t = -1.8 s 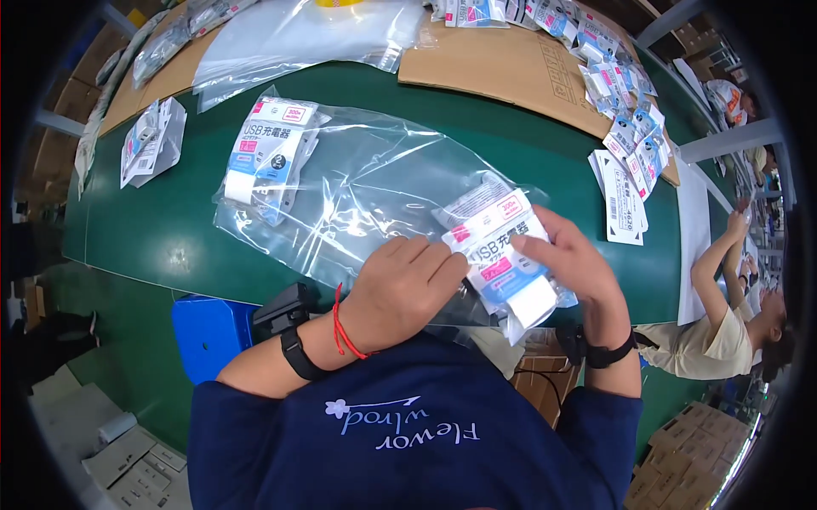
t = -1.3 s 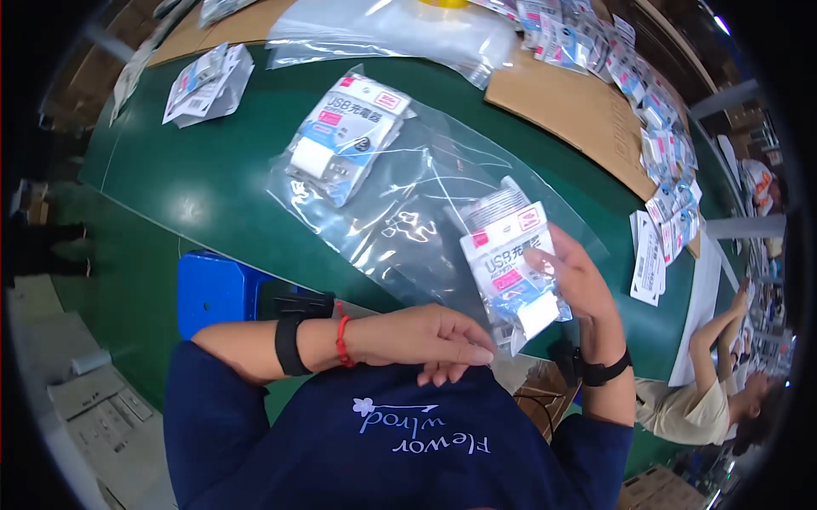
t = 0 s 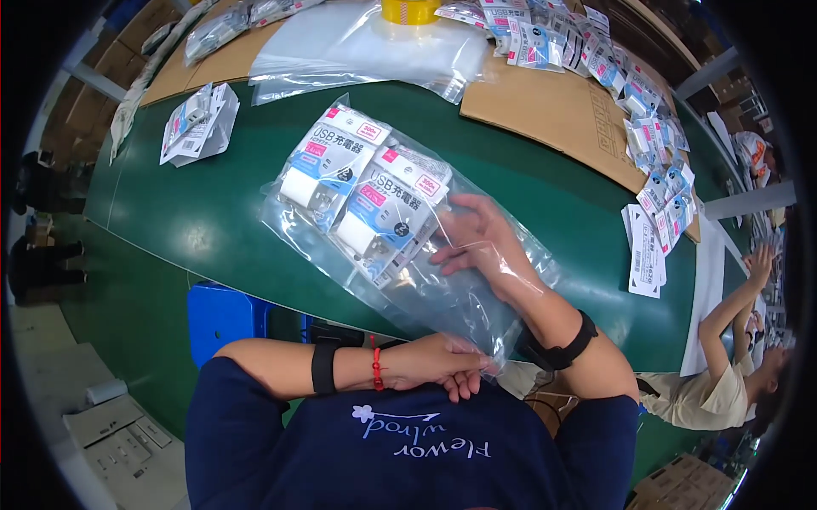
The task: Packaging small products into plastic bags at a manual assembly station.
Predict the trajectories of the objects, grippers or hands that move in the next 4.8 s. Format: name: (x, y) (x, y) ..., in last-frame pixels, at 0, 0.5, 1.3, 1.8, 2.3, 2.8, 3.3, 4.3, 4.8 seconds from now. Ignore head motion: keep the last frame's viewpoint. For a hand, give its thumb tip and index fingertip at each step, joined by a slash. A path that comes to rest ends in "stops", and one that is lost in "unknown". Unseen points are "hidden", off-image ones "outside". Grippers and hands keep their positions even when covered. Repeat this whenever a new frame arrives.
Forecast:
clear plastic bag: (406, 223) (401, 219) (450, 245) (450, 245) (450, 245) (450, 245) (450, 245) (418, 235) (421, 236)
stack of USB charger packets: hidden hidden (672, 195) (648, 136) (559, 137) (534, 193) (564, 274) (559, 296) (533, 316)
left hand: (488, 356)/(492, 376) (490, 352)/(492, 372) (468, 250)/(489, 252) (539, 256)/(552, 200) (498, 196)/(487, 145) (504, 203)/(506, 171) (535, 256)/(534, 231) (491, 292)/(485, 280) (499, 302)/(496, 298)
right hand: (434, 224)/(444, 207) (415, 203)/(425, 183) (664, 220)/(669, 211) (669, 132)/(670, 120) (557, 275)/(614, 190) (628, 241)/(645, 197) (587, 287)/(609, 219) (568, 277)/(567, 258) (524, 286)/(512, 268)

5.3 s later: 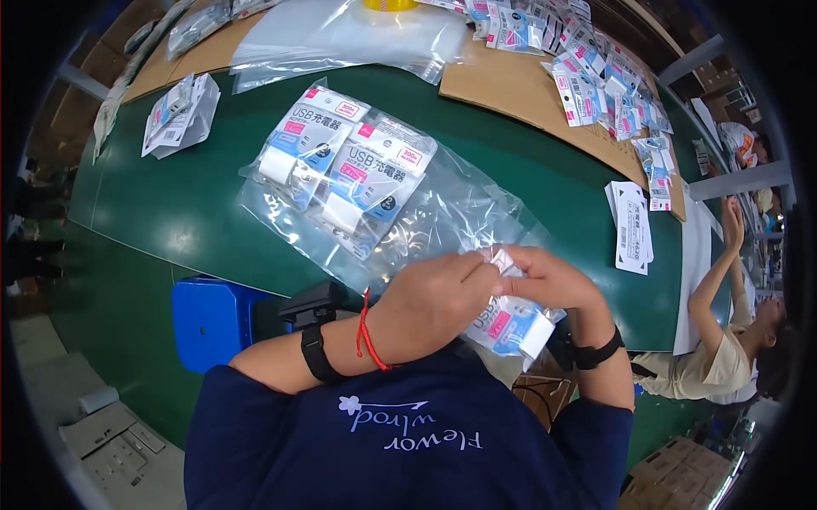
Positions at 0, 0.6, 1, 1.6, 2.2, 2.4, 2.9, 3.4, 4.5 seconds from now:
clear plastic bag: (393, 204) (405, 211) (393, 207) (392, 206) (403, 217) (405, 216) (410, 233) stops
stack of USB charger packets: (511, 312) (437, 226) (418, 214) (397, 195) (414, 191) stops
white barcode label card: (631, 228) (631, 228) (631, 228) (631, 228) (631, 228) (631, 228) (632, 233) (623, 223) (582, 256)
left hand: (482, 290)/(487, 280) (485, 326)/(502, 309) (483, 328)/(500, 309) (494, 333)/(516, 314) (430, 243)/(433, 171) (410, 226)/(414, 152) (428, 213)/(446, 155) unknown
right hand: (492, 267)/(477, 242) (453, 199)/(451, 176) (438, 239)/(432, 239) (444, 213)/(440, 194) (463, 252)/(450, 232) (539, 354)/(509, 333) (634, 239)/(640, 233) (615, 242)/(624, 230) (614, 301)/(614, 301)

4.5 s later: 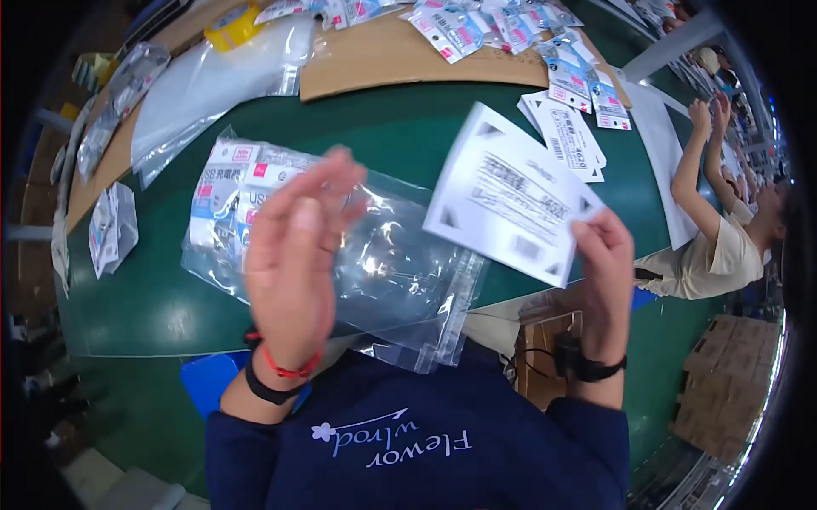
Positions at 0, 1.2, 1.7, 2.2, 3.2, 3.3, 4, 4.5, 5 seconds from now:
clear plastic bag: (334, 245) (319, 236) (330, 228) (324, 232) (313, 230) (311, 229) (286, 250) (320, 251) (340, 255)
white barcode label card: (514, 198) (312, 208) (264, 193) (256, 195) (255, 196) (254, 198) (237, 202) stops
left hand: (300, 211)/(315, 167) (192, 247)/(192, 226) (185, 183)/(207, 167) (202, 182)/(214, 170) (187, 185)/(207, 167) (188, 184)/(208, 167) (264, 233)/(257, 192) (380, 340)/(381, 323) (419, 355)/(414, 359)
right hand: (573, 231)/(573, 231) (391, 218)/(383, 214) (349, 189)/(343, 189) (339, 234)/(344, 240) (317, 213)/(318, 216) (317, 214)/(318, 216) (353, 227)/(345, 218) (479, 299)/(468, 286) (450, 361)/(455, 350)

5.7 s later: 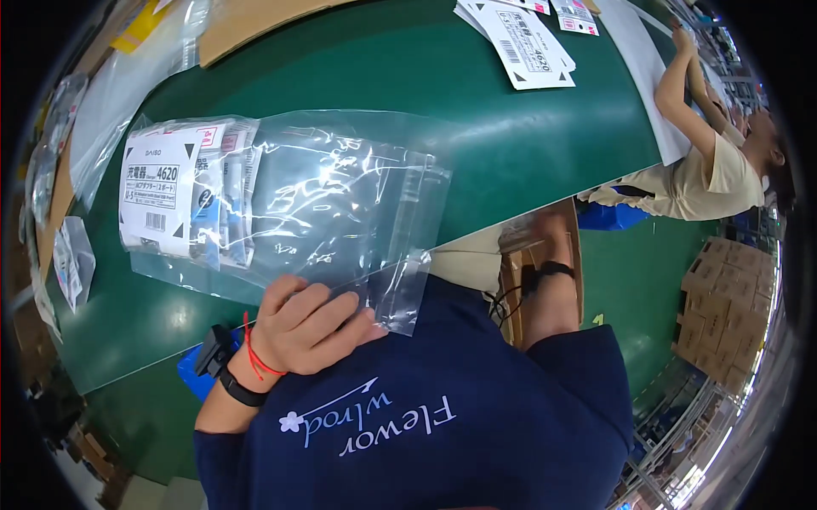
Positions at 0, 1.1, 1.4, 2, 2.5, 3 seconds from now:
clear plastic bag: (287, 204) (242, 228) (229, 229) (201, 183) (210, 156) (205, 155)
stack of USB charger packets: (211, 194) (222, 226) (209, 245) (217, 216) (230, 182) (225, 175)
white barcode label card: (156, 189) (188, 185) (188, 192) (201, 154) (209, 140) (198, 142)
left hand: (371, 323)/(361, 315) (260, 302)/(241, 288) (267, 286)/(263, 265) (133, 232)/(154, 214) (113, 206)/(129, 182) (120, 199)/(115, 201)
right hand: (553, 214)/(559, 213) (315, 147)/(285, 127) (302, 215)/(264, 221) (185, 104)/(194, 122) (177, 75)/(193, 94) (189, 96)/(203, 89)

